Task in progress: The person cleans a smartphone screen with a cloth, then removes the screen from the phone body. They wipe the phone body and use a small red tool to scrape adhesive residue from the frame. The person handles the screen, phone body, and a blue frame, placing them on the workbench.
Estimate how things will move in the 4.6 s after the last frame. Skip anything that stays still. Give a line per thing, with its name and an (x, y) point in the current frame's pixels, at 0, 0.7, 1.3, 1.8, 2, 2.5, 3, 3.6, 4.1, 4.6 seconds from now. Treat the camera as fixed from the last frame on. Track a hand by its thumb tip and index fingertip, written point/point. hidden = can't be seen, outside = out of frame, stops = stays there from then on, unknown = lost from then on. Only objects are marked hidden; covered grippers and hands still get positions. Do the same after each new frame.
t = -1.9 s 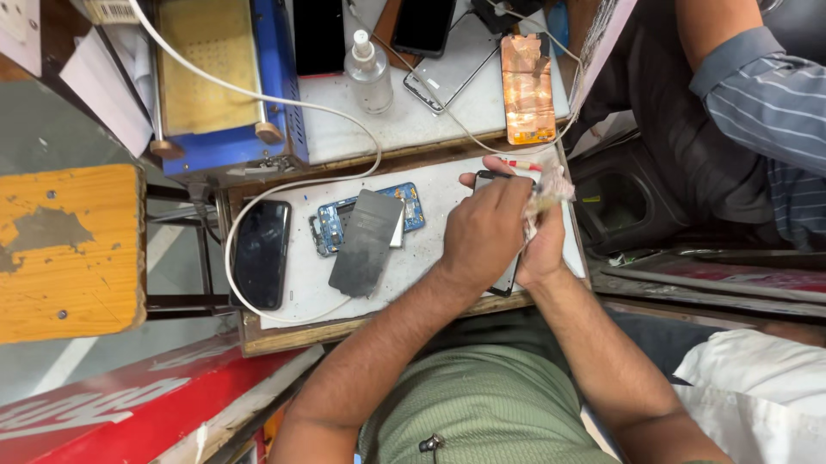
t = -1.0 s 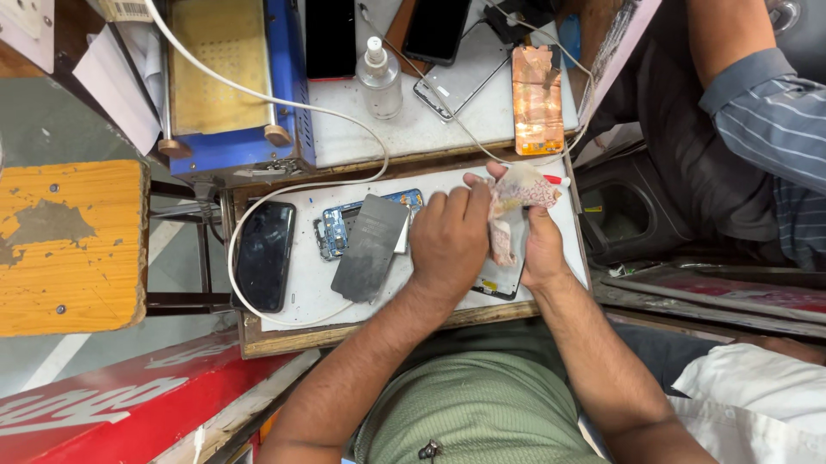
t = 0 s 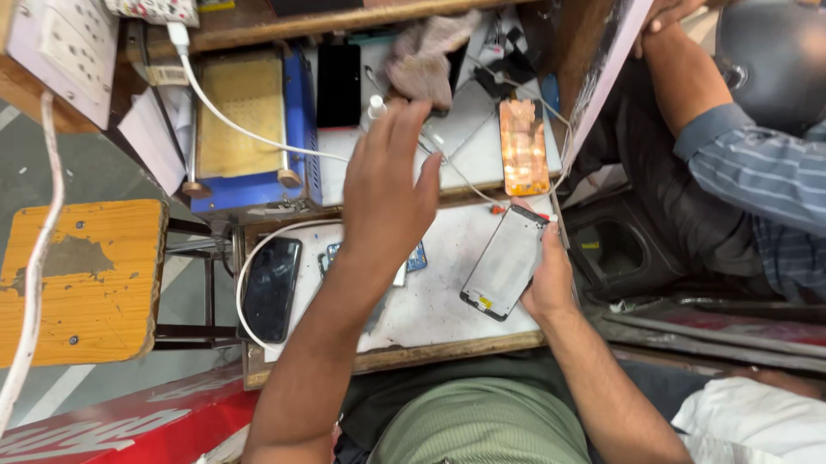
crumpled cleaning cloth: (426, 58) (403, 54) hidden hidden hidden hidden hidden hidden hidden hidden
silver phone frame with black rim: (505, 262) (491, 260) (474, 265) (478, 289) (484, 295) (494, 289) (493, 296) (487, 311) (478, 314) (477, 315)
dark gray screen sheet: (377, 313) (334, 269) (273, 295) stops
small thin scraping blade: hidden (356, 301) hidden hidden hidden (407, 313) (410, 304) hidden hidden hidden
left hand: (426, 169)/(415, 124) (343, 316)/(318, 278) (360, 302)/(354, 290) (383, 303)/(380, 297) (392, 321)/(392, 305) (404, 314)/(408, 300) (409, 307)/(407, 297) (459, 265)/(458, 261) (452, 265)/(449, 262) (458, 274)/(456, 270)
right hand: (553, 222)/(514, 202) (529, 243)/(523, 221) (506, 270)/(499, 243) (508, 301)/(510, 271) (513, 312)/(514, 283) (523, 308)/(521, 283) (521, 317)/(520, 289) (508, 331)/(502, 312) (499, 336)/(495, 317) (498, 337)/(494, 317)

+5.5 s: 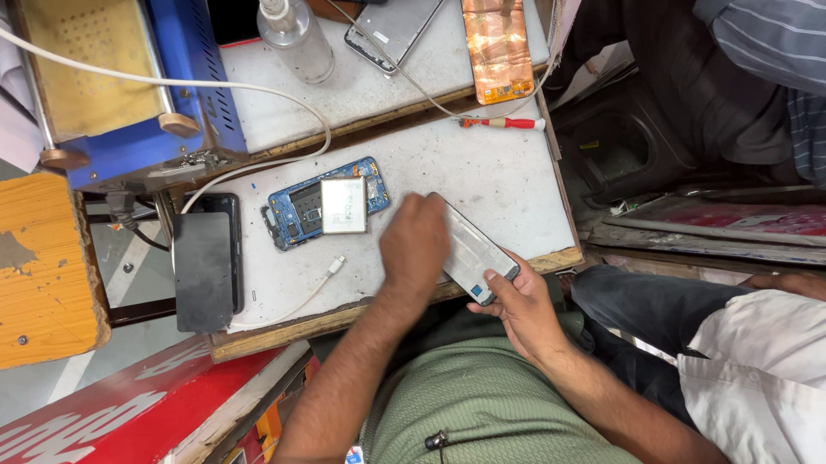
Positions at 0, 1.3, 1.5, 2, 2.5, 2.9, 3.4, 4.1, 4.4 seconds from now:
silver phone frame with black rim: (467, 250) (477, 244) (454, 236) (453, 234) (468, 247) (452, 233) (470, 212) (478, 198) (483, 196)
left hand: (438, 213)/(440, 207) (463, 224)/(462, 227) (505, 261)/(501, 262) (512, 267)/(505, 267) (440, 202)/(440, 203) (519, 272)/(513, 271) (438, 228)/(437, 220) (479, 191)/(478, 180) (484, 192)/(480, 180)
right hand: (490, 274)/(484, 249) (484, 289)/(488, 251) (481, 290)/(485, 250) (495, 274)/(491, 248) (482, 287)/(486, 248) (492, 278)/(494, 247) (508, 211)/(500, 199) (482, 206)/(474, 178) (483, 205)/(476, 177)

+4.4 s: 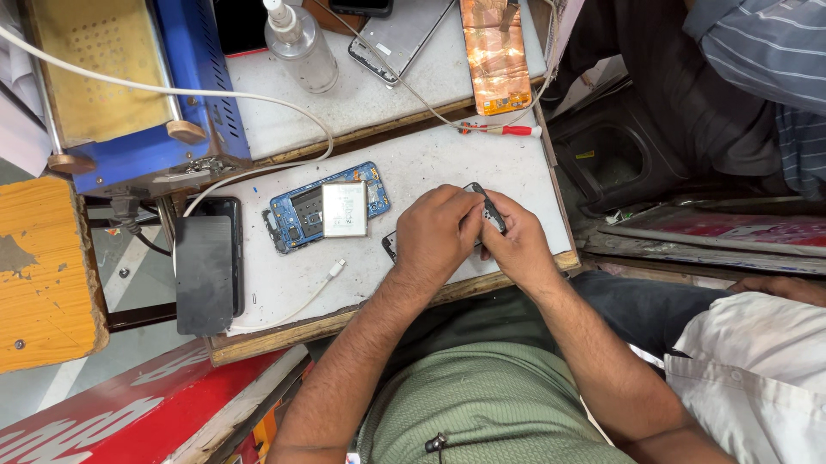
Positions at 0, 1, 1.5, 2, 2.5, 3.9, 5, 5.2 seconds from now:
silver phone frame with black rim: (478, 211) (485, 214) (487, 213) (491, 215) (488, 214) (438, 196) (460, 205) (458, 204)
left hand: (480, 208)/(476, 197) (477, 200)/(476, 191) (475, 194)/(475, 185) (483, 202)/(480, 195) (479, 199)/(476, 192) (505, 213)/(501, 207) (412, 167)/(409, 167) (412, 166)/(412, 166)
right hand: (478, 220)/(470, 194) (477, 222)/(472, 191) (480, 223)/(475, 192) (481, 224)/(477, 194) (481, 228)/(476, 195) (487, 220)/(481, 204) (490, 228)/(491, 197) (488, 229)/(489, 198)

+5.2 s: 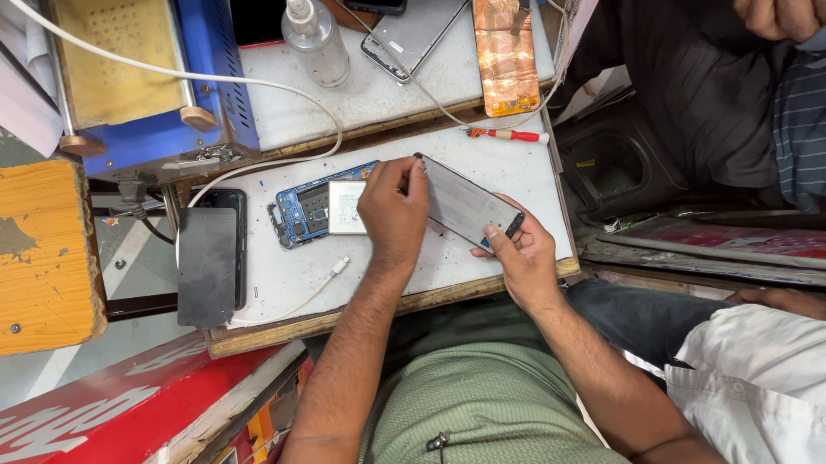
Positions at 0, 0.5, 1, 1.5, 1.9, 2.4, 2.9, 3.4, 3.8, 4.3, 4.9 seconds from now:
silver phone frame with black rim: (462, 205) (446, 196) (457, 200) (448, 226) (453, 215) (467, 201) (434, 201) (461, 188) (435, 204) (431, 210) (465, 209)
left hand: (418, 164)/(419, 165) (514, 231)/(512, 226) (450, 235)/(450, 235) (441, 227)/(437, 224) (439, 190)/(436, 181) (451, 180)/(449, 173) (476, 205)/(478, 197) (467, 202)/(471, 194) (486, 221)/(483, 215) (490, 221)/(488, 212) (447, 176)/(449, 174)
right hand: (490, 230)/(493, 200) (501, 226)/(495, 204) (495, 223)/(497, 198) (476, 214)/(480, 161) (472, 205)/(466, 180) (470, 214)/(469, 184) (465, 220)/(470, 181) (462, 222)/(469, 182) (466, 227)/(472, 184) (466, 228)/(475, 187) (462, 228)/(469, 188)

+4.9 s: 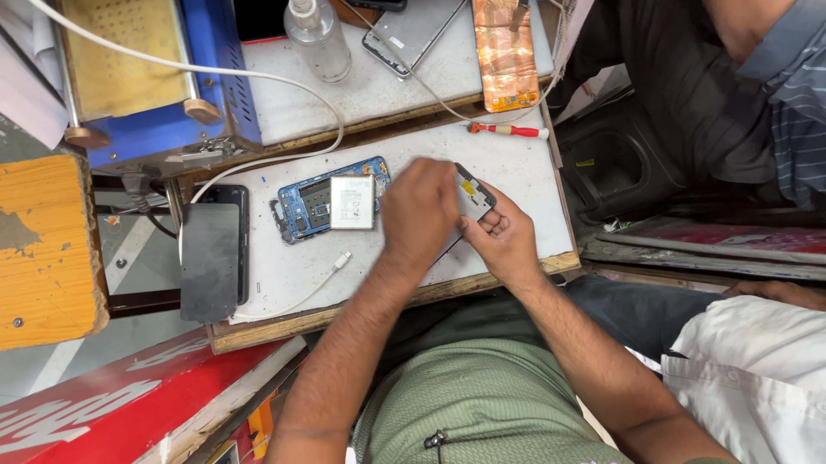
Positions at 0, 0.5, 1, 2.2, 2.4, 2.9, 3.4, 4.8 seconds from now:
silver phone frame with black rim: (467, 202) (430, 205) (448, 218) (437, 199) (436, 198) (479, 210) (456, 208) (440, 199)
left hand: (450, 169)/(452, 167) (490, 225)/(485, 221) (406, 228)/(404, 221) (506, 209)/(507, 199) (508, 205)/(505, 195) (472, 195)/(468, 192) (405, 178)/(404, 182) (501, 216)/(497, 205)
right hand: (464, 221)/(471, 182) (467, 228)/(474, 185) (476, 220)/(481, 187) (494, 227)/(495, 188) stops

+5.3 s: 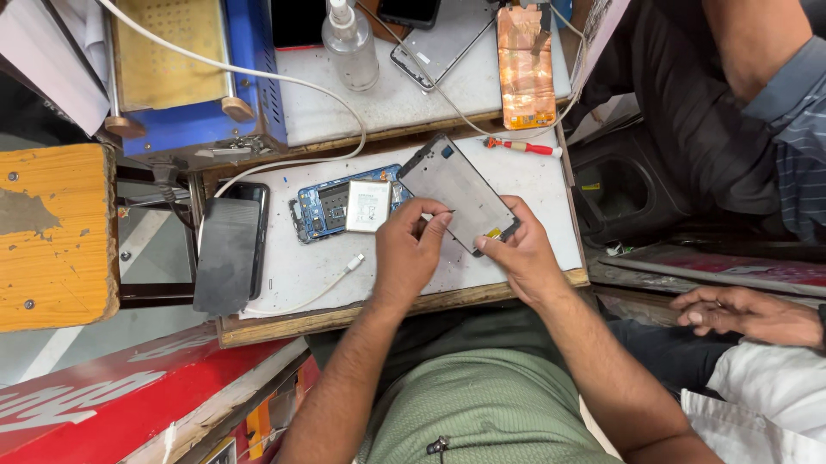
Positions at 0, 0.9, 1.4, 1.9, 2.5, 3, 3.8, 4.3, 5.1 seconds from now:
silver phone frame with black rim: (460, 195) (476, 194) (480, 195) (460, 163) (457, 172) (477, 202) (481, 200) (458, 168) (476, 202)
left hand: (447, 217)/(444, 214) (470, 161)/(466, 153) (470, 163)/(467, 156) (490, 167)/(488, 157) (501, 174)/(498, 165) (469, 172)/(467, 164) (465, 169)/(465, 164) (489, 178)/(485, 170) (294, 228)/(290, 220)
right hand: (478, 241)/(485, 203) (458, 229)/(461, 192) (463, 231)/(467, 195) (472, 243)/(469, 211) (468, 243)/(462, 223) (466, 238)/(470, 199) (462, 237)/(466, 203) (473, 246)/(458, 226) (477, 227)/(476, 186)

